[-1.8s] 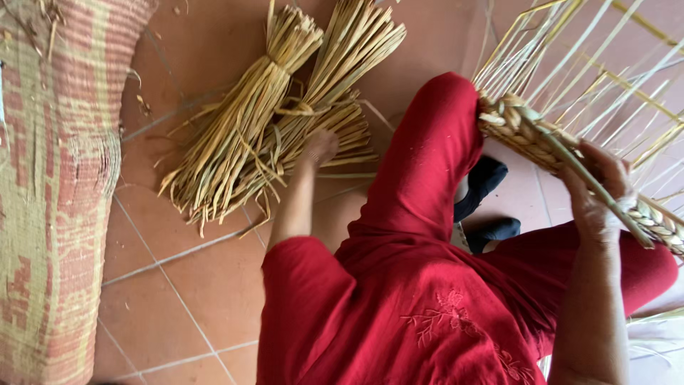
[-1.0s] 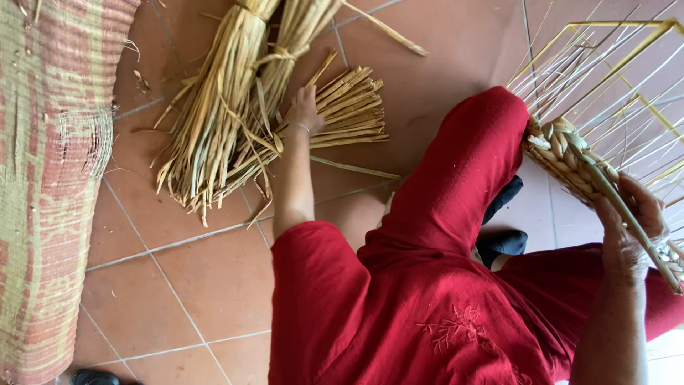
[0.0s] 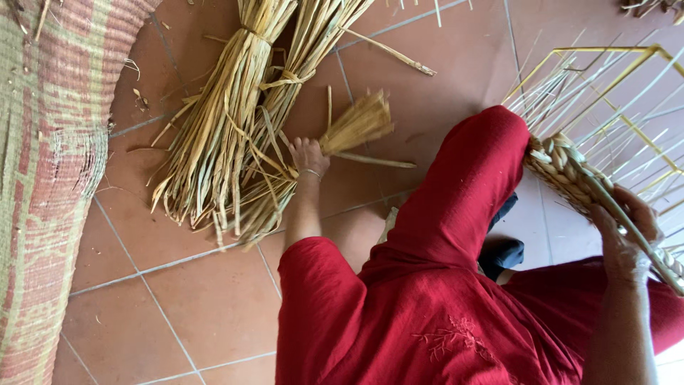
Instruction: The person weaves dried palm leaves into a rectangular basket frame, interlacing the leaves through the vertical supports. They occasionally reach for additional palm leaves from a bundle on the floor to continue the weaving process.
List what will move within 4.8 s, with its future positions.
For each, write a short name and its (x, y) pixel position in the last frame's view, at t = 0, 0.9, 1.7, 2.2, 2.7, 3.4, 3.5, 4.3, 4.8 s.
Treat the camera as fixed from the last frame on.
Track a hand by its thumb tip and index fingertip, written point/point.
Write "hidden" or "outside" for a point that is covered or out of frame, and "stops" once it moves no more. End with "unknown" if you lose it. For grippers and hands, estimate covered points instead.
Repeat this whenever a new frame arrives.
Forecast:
rectangular basket frame with woven rim: (604, 160) outside (587, 119) (586, 115) (582, 118) (591, 137) (609, 157) outside outside
slim tied bundle of dried leaves: (312, 158) outside outside (612, 345) (591, 333) stops
long dried weaving strand: hidden hidden hidden hidden hidden hidden hidden (657, 316) outside
left hand: (330, 152)/(316, 142) outside/(683, 137) (510, 71)/(508, 47) (508, 76)/(509, 44) (512, 82)/(514, 50) (521, 100)/(525, 71) (539, 109)/(550, 78) (579, 153)/(597, 143) (582, 164)/(591, 164)
right hand: (598, 212)/(619, 202) (658, 205)/(660, 191) outside (599, 324)/(620, 316) (566, 272)/(565, 270) (675, 292)/outside outside (648, 193)/(656, 183) (602, 169)/(614, 169)

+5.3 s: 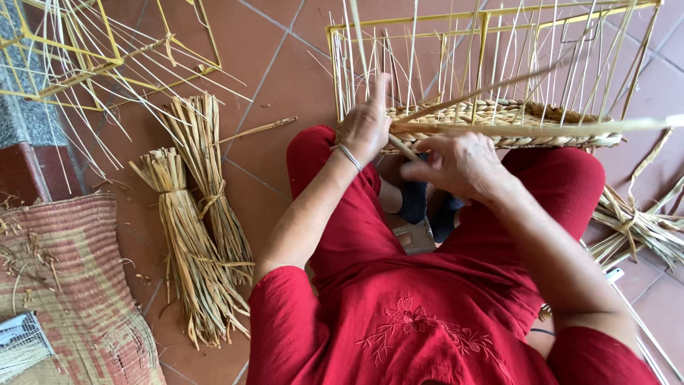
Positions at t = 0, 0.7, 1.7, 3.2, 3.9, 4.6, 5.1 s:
rectangular basket frame with woven rim: (486, 86) (481, 88) (483, 90) (480, 91) stops
long dried weaving strand: (534, 128) (480, 181) (520, 186) (546, 154) (564, 150) (585, 151) (575, 168)
left hand: (379, 115)/(383, 85) (409, 132)/(407, 130) (399, 116)/(398, 88) (427, 135)/(417, 129) (411, 132)/(411, 125) (423, 122)/(432, 118) (441, 141)/(427, 134)
right hand: (414, 166)/(425, 148) (454, 96)/(462, 100) (438, 148)/(456, 127) (456, 128)/(461, 136) (429, 137)/(457, 130) (455, 146)/(462, 142) (465, 130)/(462, 131)

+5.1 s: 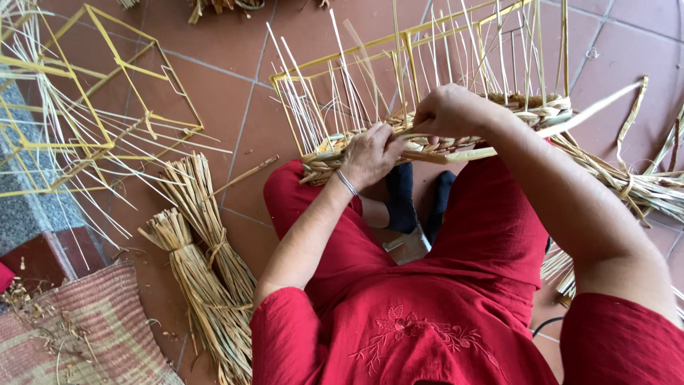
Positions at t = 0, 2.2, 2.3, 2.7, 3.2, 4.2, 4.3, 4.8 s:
rectangular basket frame with woven rim: (422, 91) (405, 83) (424, 82) (418, 79) stops
long dried weaving strand: (534, 136) (529, 173) (542, 182) (491, 229) (511, 230) (425, 93) (425, 93) (478, 100)
left hand: (403, 142)/(389, 139) (369, 135)/(367, 125) (379, 129)/(378, 124) (384, 133)/(382, 132) (382, 132)/(380, 133) (409, 135)/(404, 129) (411, 135)/(403, 131) (401, 131)/(399, 122)

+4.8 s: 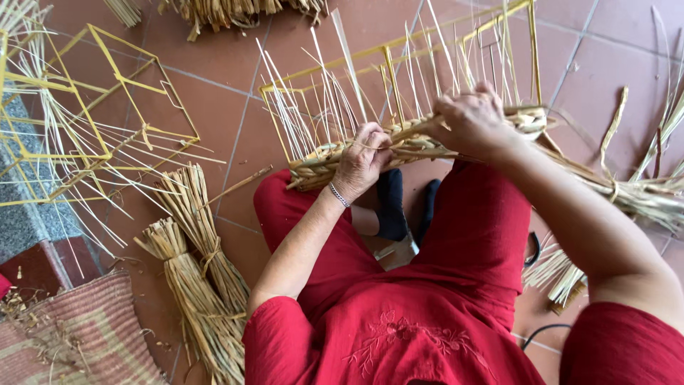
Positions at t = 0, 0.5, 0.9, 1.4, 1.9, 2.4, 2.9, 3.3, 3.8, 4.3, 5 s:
rectangular basket frame with woven rim: (404, 98) (401, 104) (400, 99) (386, 111) (385, 117) (381, 119) (399, 102) (399, 101) (394, 98) (403, 96) (396, 92)
long dried weaving strand: (460, 120) (468, 131) (490, 127) (491, 130) (511, 144) (468, 163) (486, 182) (451, 168) (478, 172) (566, 91) (517, 93)
left hand: (386, 150)/(384, 141) (383, 133)/(371, 106) (383, 146)/(399, 130) (388, 147)/(391, 138) (378, 129)/(361, 121) (388, 134)/(388, 141) (403, 125)/(392, 119) (406, 124)/(394, 97) (405, 121)/(399, 109) (405, 140)/(417, 124) (413, 131)/(410, 128)
right hand: (427, 131)/(446, 118) (442, 148)/(448, 135) (448, 149)/(450, 140) (438, 132)/(439, 129) (395, 122)/(393, 117) (395, 126)/(395, 126) (432, 126)/(431, 130) (477, 120)/(469, 130) (499, 151)/(508, 155) (454, 116)/(457, 114) (435, 121)/(459, 111)

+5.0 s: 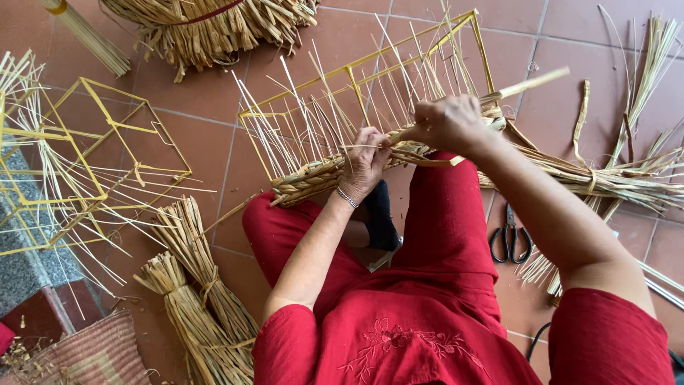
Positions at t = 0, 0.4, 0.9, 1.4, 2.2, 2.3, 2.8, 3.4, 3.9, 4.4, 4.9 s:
slim tied bundle of dried leaves: (588, 182) (588, 182) (588, 182) (588, 182) (588, 182) (588, 182) (588, 182) (588, 182) (553, 131) (538, 140) (538, 140)
short dried leaf strip: (520, 136) (520, 136) (520, 136) (520, 136) (520, 136) (520, 136) (513, 120) (536, 81) (534, 111) (496, 193) (513, 214)
long dried weaving strand: (481, 102) (452, 136) hidden hidden hidden hidden (455, 181) (463, 177) (459, 166) (452, 171) (466, 190)
left hand: (390, 147)/(386, 144) (387, 134)/(382, 124) (396, 136)/(403, 131) (408, 159)/(413, 140) (405, 137)/(402, 132) (397, 135)/(393, 131) (381, 140)/(375, 134) (385, 140)/(380, 133) (387, 140)/(384, 134) (384, 142)/(380, 137) (387, 148)/(385, 141)
right hand: (409, 135)/(431, 123) (419, 143)/(432, 131) (427, 162)/(425, 152) (419, 136)/(416, 133) (418, 131)/(438, 130) (433, 126)/(447, 130) (509, 128)/(504, 119) (519, 89)/(520, 79) (506, 120)/(512, 118) (454, 239)/(451, 243) (531, 175)/(550, 152)

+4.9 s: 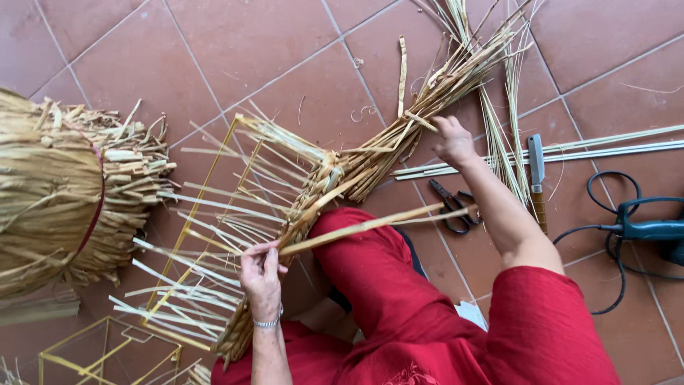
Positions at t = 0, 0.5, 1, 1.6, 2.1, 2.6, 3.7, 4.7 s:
rectangular basket frame with woven rim: (244, 235) (242, 230) (238, 236) (245, 225) (250, 222) (257, 217) (250, 224) (251, 224)
slim tied bundle of dried leaves: (422, 115) (435, 112) (497, 55) (430, 141) stops
long dried leaf strand: hidden hidden (448, 36) (311, 204) (279, 221) (343, 189) (358, 135) (370, 141)
left hand: (272, 249)/(268, 245) (269, 249)/(265, 246) (267, 243)/(261, 239) (285, 237)/(285, 236) (287, 219)/(274, 217) (294, 210)/(295, 204) (293, 217)/(290, 222) (300, 212)/(297, 196)
right hand: (432, 148)/(429, 121) (434, 112)/(430, 108) (454, 41)/(454, 31) (288, 225)/(294, 210) (291, 224)/(295, 212) (331, 217)/(330, 205) (302, 202)/(316, 184) (333, 191)/(335, 183)

